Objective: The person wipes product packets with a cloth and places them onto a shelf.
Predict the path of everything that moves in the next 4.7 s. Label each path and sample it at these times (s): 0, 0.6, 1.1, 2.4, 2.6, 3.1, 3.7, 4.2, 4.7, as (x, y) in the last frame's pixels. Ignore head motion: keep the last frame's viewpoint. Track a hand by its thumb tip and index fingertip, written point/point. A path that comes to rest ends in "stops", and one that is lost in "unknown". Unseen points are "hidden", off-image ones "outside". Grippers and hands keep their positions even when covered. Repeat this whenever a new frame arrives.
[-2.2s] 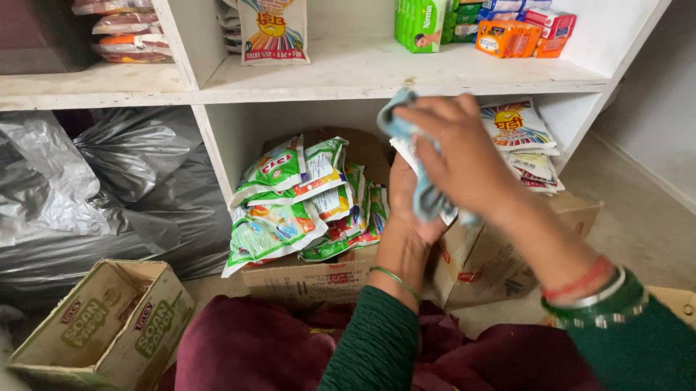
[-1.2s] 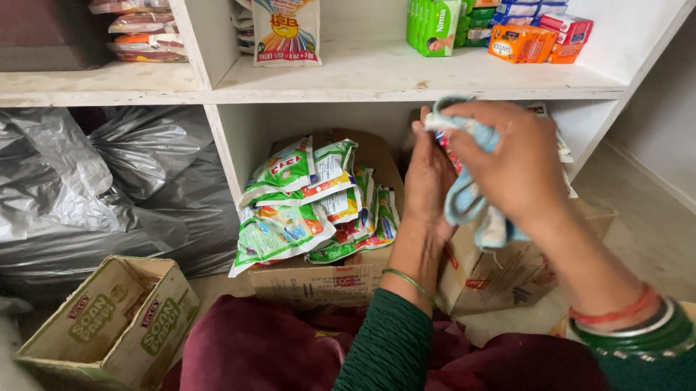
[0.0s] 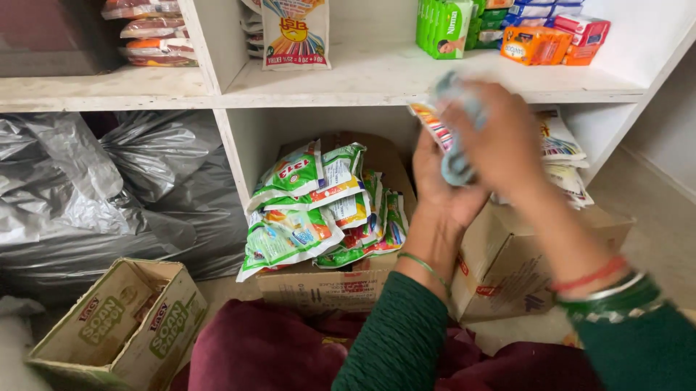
light blue cloth: (457, 130) (454, 145) (433, 169) (504, 159) (455, 186) (457, 157) (482, 149) (483, 132) (468, 153)
white Ghadi detergent packet: (437, 128) (480, 120) (480, 128) (472, 162) (455, 154) (444, 144) (455, 157) (450, 156) (432, 153)
left hand: (431, 119)/(461, 101) (451, 118)/(482, 119) (438, 122)/(472, 123) (448, 143)/(484, 140) (443, 142)/(473, 139) (428, 121)/(469, 120) (438, 132)/(474, 132) (428, 130)/(475, 126) (406, 130)/(447, 121)
right hand: (443, 109)/(461, 84) (464, 174)/(459, 140) (451, 183)/(440, 150) (504, 173)/(508, 139) (465, 197)/(466, 159) (466, 159)/(469, 126) (486, 149)/(485, 114) (492, 133)/(492, 100) (473, 166)/(467, 132)

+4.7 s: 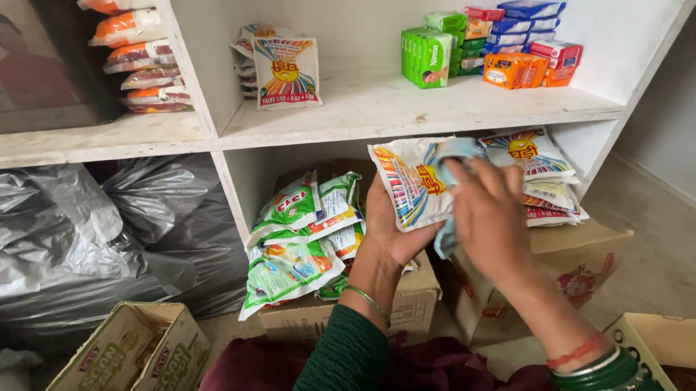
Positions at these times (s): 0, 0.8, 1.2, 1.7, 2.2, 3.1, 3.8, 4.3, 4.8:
light blue cloth: (451, 179) (400, 183) (443, 166) (439, 222) (421, 142) (519, 176) (424, 86) stops
white Ghadi detergent packet: (419, 179) (405, 182) (418, 190) (405, 188) (417, 194) (430, 125) outside outside (351, 48)
left hand: (393, 159)/(430, 149) (400, 162)/(438, 156) (389, 168)/(431, 158) (378, 165)/(419, 155) (389, 166)/(435, 150) (347, 107)/(429, 96) (295, 13)/(292, 1) (332, 53)/(345, 22) (337, 75)/(335, 80)
right hand: (458, 191)/(448, 160) (413, 183)/(400, 149) (454, 174)/(451, 139) (448, 228)/(437, 189) (434, 151)/(418, 118) (499, 110)/(485, 110) (420, 38)/(420, 56) (419, 43)/(413, 52) (419, 42)/(414, 51)

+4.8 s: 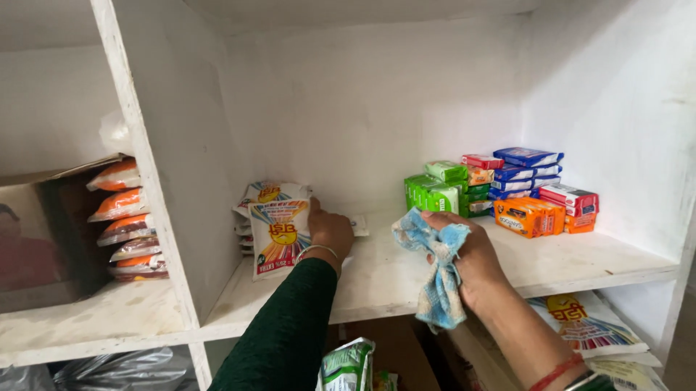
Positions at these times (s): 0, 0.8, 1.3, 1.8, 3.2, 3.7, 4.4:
white Ghadi detergent packet: (357, 226) (342, 231) stops
white Ghadi detergent packet: (282, 235) (298, 240) (336, 186) (352, 216) (348, 225) stops
left hand: (342, 228)/(340, 231) (283, 235)/(256, 199) (317, 175)/(320, 148) (347, 209)/(339, 212) (364, 211)/(361, 198) (366, 220)/(361, 219) (392, 200)/(389, 203)

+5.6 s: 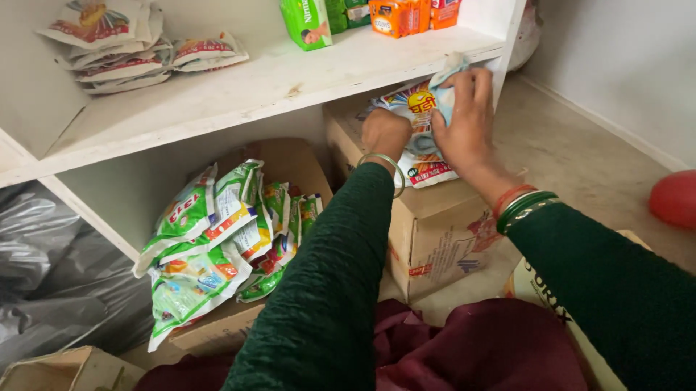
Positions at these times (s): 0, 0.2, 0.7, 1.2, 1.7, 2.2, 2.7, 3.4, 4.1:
light blue cloth: (444, 96) (439, 103) (447, 135) (430, 153) (465, 139) (436, 162) (366, 225) (254, 230) (252, 210)
white Ghadi detergent packet: (419, 109) (415, 107) (416, 110) (393, 110) (441, 87) (418, 97) (341, 175) (292, 220) (292, 216)
left hand: (403, 124)/(391, 122) (399, 115)/(392, 111) (398, 115)/(403, 109) (399, 126)/(413, 112) (436, 124)/(426, 109) (397, 118)/(400, 101) (316, 178)/(341, 154) (268, 208)/(288, 187) (260, 202)/(285, 182)
right hand: (436, 113)/(448, 85) (436, 120)/(438, 97) (443, 111)/(442, 87) (403, 122)/(418, 104) (465, 61)/(471, 67) (434, 76)/(441, 74) (333, 145)/(336, 143) (243, 244)/(234, 198) (260, 213)/(232, 178)

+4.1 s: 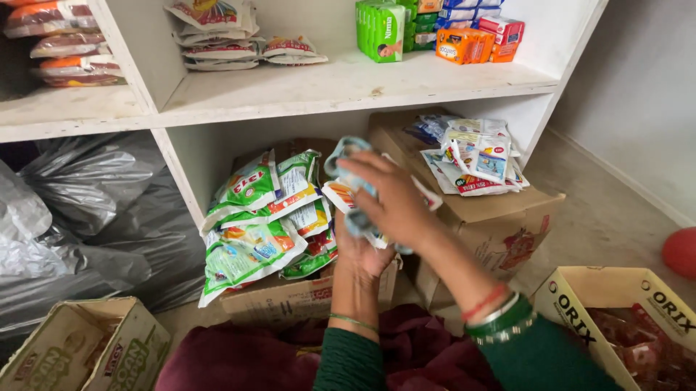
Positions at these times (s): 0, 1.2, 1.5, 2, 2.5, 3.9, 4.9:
light blue cloth: (353, 187) (388, 184) (348, 212) (373, 225) (378, 205) (457, 242) (360, 206)
white Ghadi detergent packet: (370, 201) (366, 206) (384, 198) (351, 207) (352, 211) (385, 206) (409, 191)
left hand: (350, 184)/(375, 170) (354, 191)/(381, 176) (338, 202)/(366, 191) (325, 196)/(368, 182) (336, 202)/(368, 187) (357, 189)/(393, 177) (364, 199)/(400, 184)
right hand: (360, 190)/(343, 157) (387, 181)/(378, 149) (358, 231)/(344, 192) (383, 241)/(375, 197) (380, 220)/(374, 177) (430, 211)/(429, 196) (347, 200)/(336, 178)

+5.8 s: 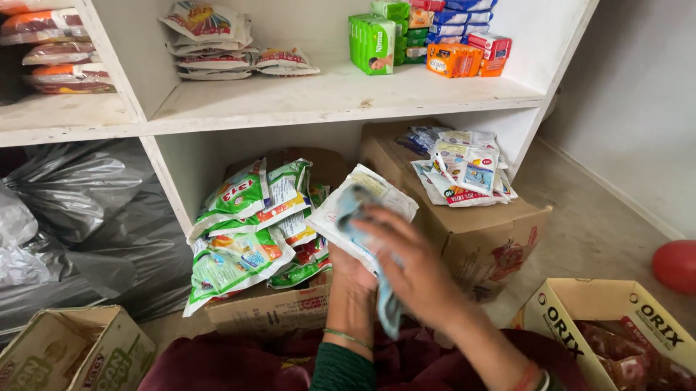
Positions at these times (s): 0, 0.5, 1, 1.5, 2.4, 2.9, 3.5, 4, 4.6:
light blue cloth: (370, 244) (388, 239) (377, 183) (353, 236) (409, 198) (459, 251) (375, 268) (385, 256) (396, 193)
white Ghadi detergent packet: (362, 215) (356, 212) (379, 225) (391, 212) (389, 230) (388, 222) (393, 207) (367, 211) (367, 212)
left hand: (340, 206)/(366, 190) (337, 207)/(365, 194) (361, 209)/(393, 197) (352, 230)/(379, 220) (366, 211)/(401, 199) (357, 205)/(398, 193) (350, 216)/(378, 206) (344, 215)/(369, 202) (356, 209)/(386, 189)
right hand: (377, 248)/(356, 219) (391, 251)/(372, 218) (386, 187)/(369, 164) (359, 273)/(338, 244) (416, 187)/(408, 172) (433, 206)/(432, 189) (355, 244)/(345, 219) (382, 243)/(371, 216) (392, 182)/(394, 162)

